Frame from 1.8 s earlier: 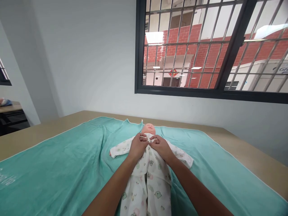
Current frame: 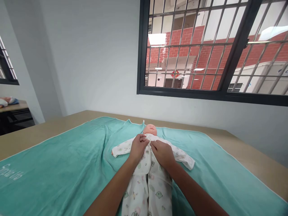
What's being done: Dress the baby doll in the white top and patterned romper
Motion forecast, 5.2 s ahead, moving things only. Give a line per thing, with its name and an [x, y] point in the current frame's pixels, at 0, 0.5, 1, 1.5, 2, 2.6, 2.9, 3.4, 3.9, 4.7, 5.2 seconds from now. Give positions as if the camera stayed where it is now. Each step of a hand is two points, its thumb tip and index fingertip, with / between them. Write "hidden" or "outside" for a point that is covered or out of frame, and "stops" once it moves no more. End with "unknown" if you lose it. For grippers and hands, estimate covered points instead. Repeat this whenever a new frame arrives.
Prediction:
left hand: [149, 140]/[147, 137] [149, 141]/[146, 138] [150, 142]/[149, 140] [148, 144]/[148, 145] [150, 151]/[152, 151] [150, 150]/[150, 151] [150, 148]/[150, 148] [151, 149]/[152, 149] [150, 148]/[150, 147] [150, 149]/[150, 148] [152, 153]/[152, 148]
right hand: [153, 144]/[155, 149] [153, 144]/[154, 150] [154, 142]/[151, 146] [152, 148]/[155, 150] [157, 147]/[158, 153] [154, 146]/[157, 153] [158, 149]/[158, 151] [154, 147]/[154, 151] [154, 146]/[154, 152] [151, 151]/[151, 153] [152, 149]/[153, 152]

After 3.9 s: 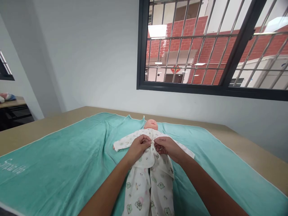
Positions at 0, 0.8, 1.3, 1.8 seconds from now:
left hand: [151, 142]/[151, 141] [151, 144]/[151, 142] [154, 147]/[153, 142] [145, 169]/[147, 164]
right hand: [155, 140]/[155, 146] [152, 145]/[152, 147] [153, 143]/[154, 146] [160, 171]/[159, 170]

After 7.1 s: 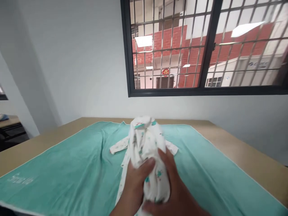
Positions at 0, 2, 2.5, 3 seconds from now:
white baby top with bear print: [126, 147] [126, 147] [126, 147] [136, 133]
white romper with teal pattern: [148, 155] [197, 167] stops

